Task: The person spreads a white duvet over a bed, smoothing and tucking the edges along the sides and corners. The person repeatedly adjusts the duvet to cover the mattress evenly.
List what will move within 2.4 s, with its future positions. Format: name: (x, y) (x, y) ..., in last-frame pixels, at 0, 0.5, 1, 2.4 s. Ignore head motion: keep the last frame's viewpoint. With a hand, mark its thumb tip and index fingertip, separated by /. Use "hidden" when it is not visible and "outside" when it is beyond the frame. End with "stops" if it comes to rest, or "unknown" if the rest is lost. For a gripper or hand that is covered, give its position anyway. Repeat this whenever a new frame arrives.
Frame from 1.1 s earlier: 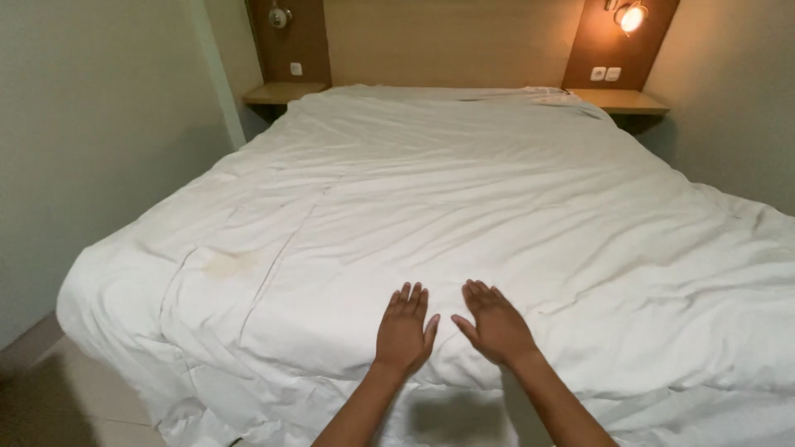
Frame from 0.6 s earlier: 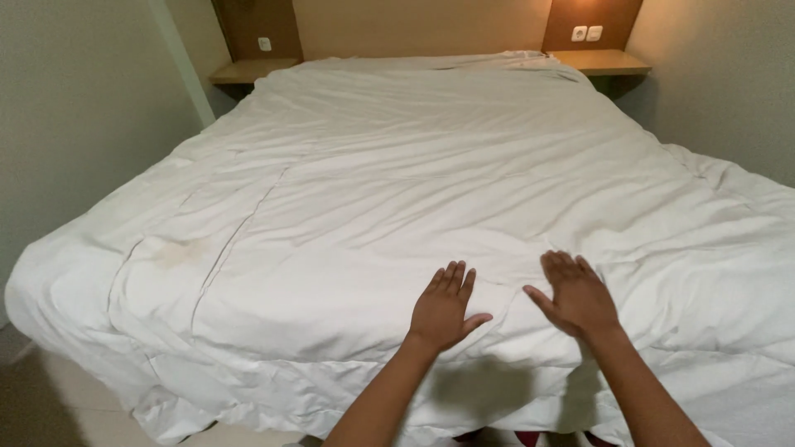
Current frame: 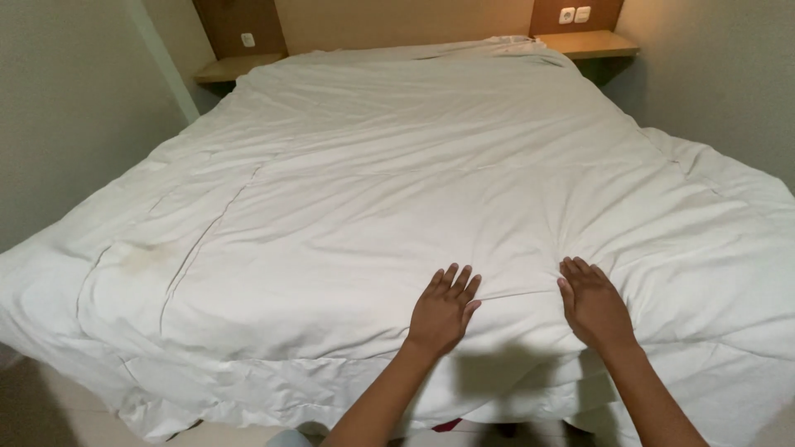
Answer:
white duvet: (407, 199) (421, 202) (430, 198) (450, 189)
left hand: (479, 301)/(476, 276) (570, 304)/(548, 260) (565, 307)/(566, 277) (686, 332)/(691, 308)
right hand: (560, 280)/(562, 266) (611, 275)/(636, 250) (639, 298)/(643, 277) (772, 310)/(787, 287)

